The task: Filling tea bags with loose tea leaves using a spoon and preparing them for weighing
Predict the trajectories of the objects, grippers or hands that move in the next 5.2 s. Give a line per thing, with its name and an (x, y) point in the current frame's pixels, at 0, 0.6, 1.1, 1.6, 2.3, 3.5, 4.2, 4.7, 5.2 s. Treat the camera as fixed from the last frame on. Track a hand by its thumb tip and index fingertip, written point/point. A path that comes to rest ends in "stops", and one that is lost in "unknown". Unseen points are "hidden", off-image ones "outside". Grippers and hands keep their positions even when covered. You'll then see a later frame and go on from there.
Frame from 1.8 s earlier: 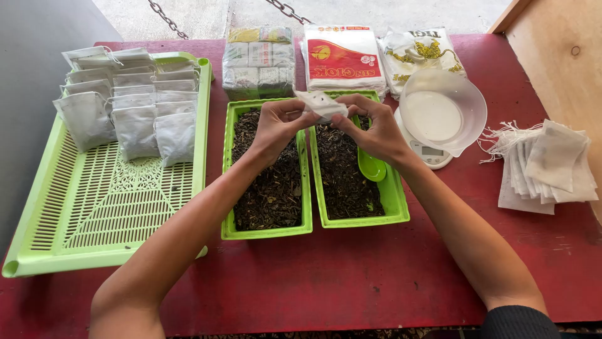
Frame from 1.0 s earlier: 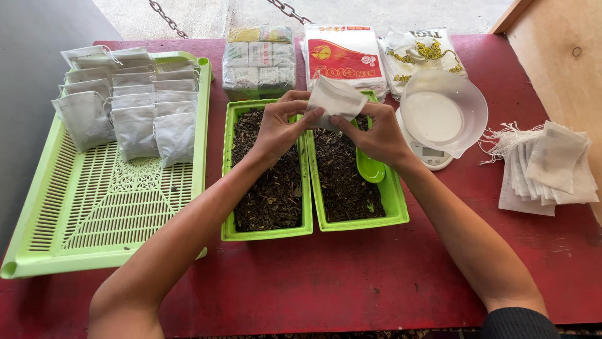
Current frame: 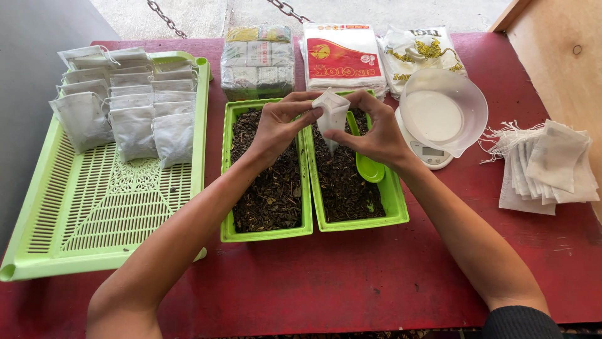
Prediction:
white drawstring tea bag: (332, 116) (319, 107) (312, 108) (309, 105) (299, 99) (313, 102) (324, 121) (323, 114) (315, 110)
green plastic spoon: (366, 157) (366, 157) (364, 153) (376, 108) (351, 105) (354, 111) (378, 83) (363, 75) (379, 122)
left hand: (325, 114)/(325, 102) (307, 98)/(310, 88) (294, 97)/(302, 99) (287, 92)/(297, 97) (276, 89)/(286, 94) (299, 95)/(302, 91) (320, 113)/(318, 109) (315, 107)/(317, 105) (302, 101)/(306, 101)
right hand: (328, 134)/(338, 110) (357, 151)/(371, 142) (358, 148)/(357, 115) (382, 94)/(389, 98) (358, 100)/(359, 97) (366, 101)/(364, 99) (398, 63)/(402, 65) (370, 87)/(375, 83) (380, 100)/(381, 94)

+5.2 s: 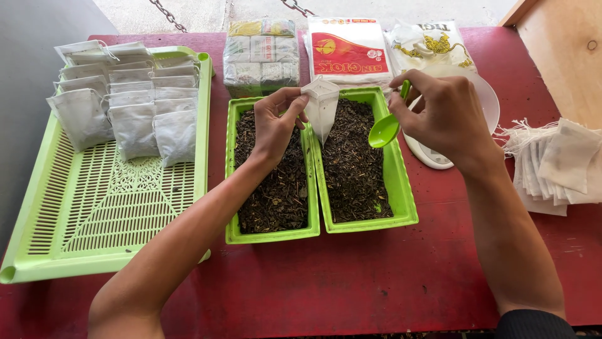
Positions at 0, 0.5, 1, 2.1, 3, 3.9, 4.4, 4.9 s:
green plastic spoon: (390, 121) (387, 125) (382, 177) (362, 144) (362, 180) (377, 146) (384, 109) (379, 98)
left hand: (308, 98)/(312, 98) (307, 98)/(311, 91) (307, 97)/(312, 90) (309, 99)/(311, 90) (304, 94)/(306, 83) (304, 93)/(307, 84) (309, 96)/(310, 92) (306, 94)/(309, 85)
right hand: (390, 97)/(391, 91) (389, 102)/(386, 93) (360, 143)/(358, 147) (354, 116)/(356, 126) (353, 154)/(352, 163) (367, 132)/(359, 98) (386, 115)/(385, 87) (383, 97)/(382, 88)

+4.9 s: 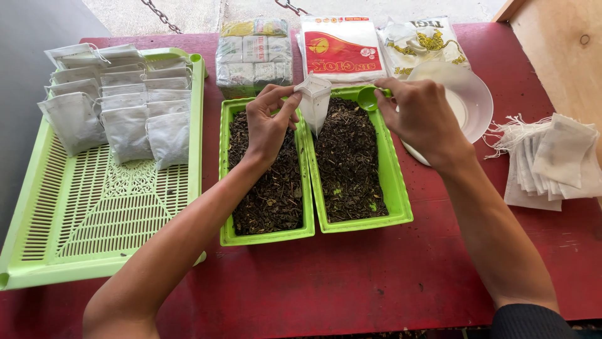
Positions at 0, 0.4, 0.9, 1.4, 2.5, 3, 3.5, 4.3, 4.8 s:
white drawstring tea bag: (314, 102) (315, 103) (315, 102) (316, 102) (318, 103) (319, 104) (319, 104) (334, 121) (317, 104)
green plastic spoon: (373, 97) (369, 101) (363, 101) (361, 97) (380, 86) (368, 94) (375, 90) (374, 75) (384, 66)
left hand: (299, 94)/(301, 85) (299, 95)/(301, 86) (300, 93)/(302, 85) (300, 94)/(302, 85) (308, 99)/(308, 96) (308, 100)/(309, 95) (308, 100)/(307, 97) (321, 112)/(324, 110) (305, 97)/(302, 92)
right hand: (376, 96)/(375, 87) (373, 97)/(370, 93) (366, 106)/(364, 101) (367, 95)/(361, 89) (389, 77)/(388, 73) (373, 91)/(371, 86) (383, 79)/(383, 76) (384, 74)/(389, 66) (390, 68)/(391, 60)

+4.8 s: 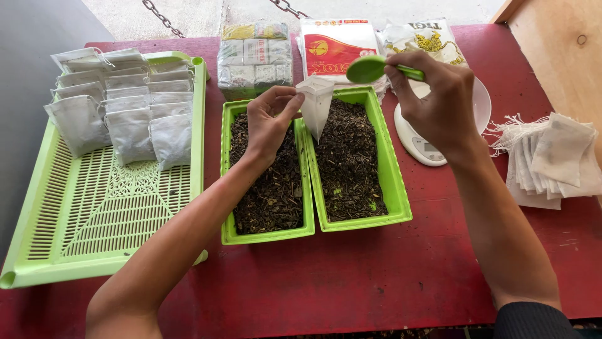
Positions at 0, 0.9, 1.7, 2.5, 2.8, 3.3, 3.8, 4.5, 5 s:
green plastic spoon: (381, 68) (375, 96) (364, 106) (369, 112) (371, 113) (363, 100) (354, 105) (367, 117) (383, 114)
right hand: (387, 69)/(387, 62) (379, 98)/(380, 88) (355, 99)/(348, 78) (359, 114)/(351, 97) (367, 118)/(371, 106) (362, 98)/(359, 90) (348, 106)/(340, 96) (364, 124)/(351, 116) (383, 113)/(372, 103)

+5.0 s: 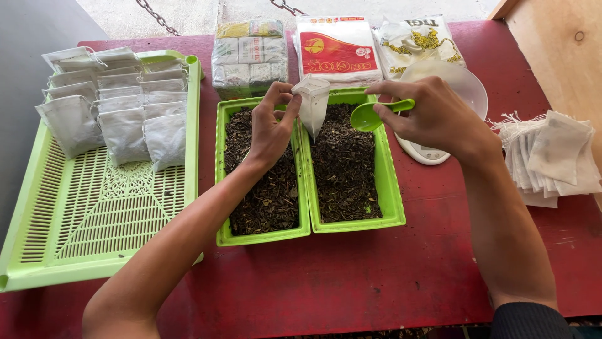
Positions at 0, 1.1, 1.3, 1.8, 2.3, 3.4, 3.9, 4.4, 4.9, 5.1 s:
white drawstring tea bag: (313, 105) (320, 109) (320, 110) (321, 111) (321, 110) (328, 119) (329, 122) (329, 120) (325, 115) (326, 114)
green plastic spoon: (379, 113) (372, 141) (370, 143) (372, 154) (387, 144) (379, 75) (369, 82) (367, 83) (393, 99) (389, 118)
left hand: (299, 95)/(299, 91) (304, 100)/(302, 95) (305, 101)/(303, 97) (305, 102)/(304, 99) (311, 104)/(307, 102) (315, 113)/(313, 102) (318, 115)/(315, 102) (317, 114)/(315, 103) (313, 110)/(311, 100) (313, 111)/(310, 100)
right hand: (379, 111)/(368, 101) (370, 139)/(369, 141) (370, 151)/(362, 147) (383, 157)/(395, 161) (397, 145)/(393, 136) (392, 66)/(394, 65) (377, 81)/(381, 74) (372, 97)/(374, 79) (402, 89)/(395, 78) (387, 105)/(386, 103)

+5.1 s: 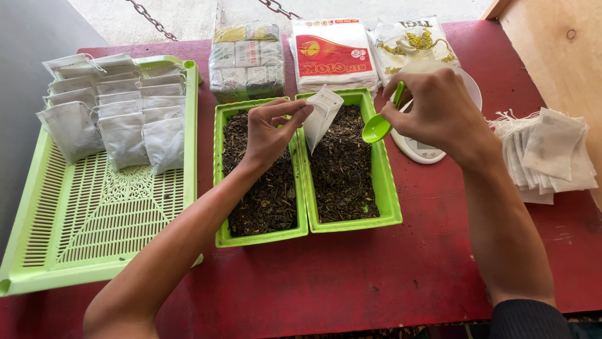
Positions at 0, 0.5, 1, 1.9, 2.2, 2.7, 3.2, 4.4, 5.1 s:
green plastic spoon: (384, 119) (376, 119) (374, 120) (368, 123) (370, 119) (368, 117) (385, 89) (365, 79) (372, 75)
right hand: (381, 106)/(380, 104) (382, 109)/(379, 105) (380, 109)/(377, 105) (373, 113)/(370, 110) (377, 110)/(371, 107) (373, 109)/(368, 105) (389, 79)/(390, 73) (372, 77)/(371, 70) (378, 75)/(375, 62)

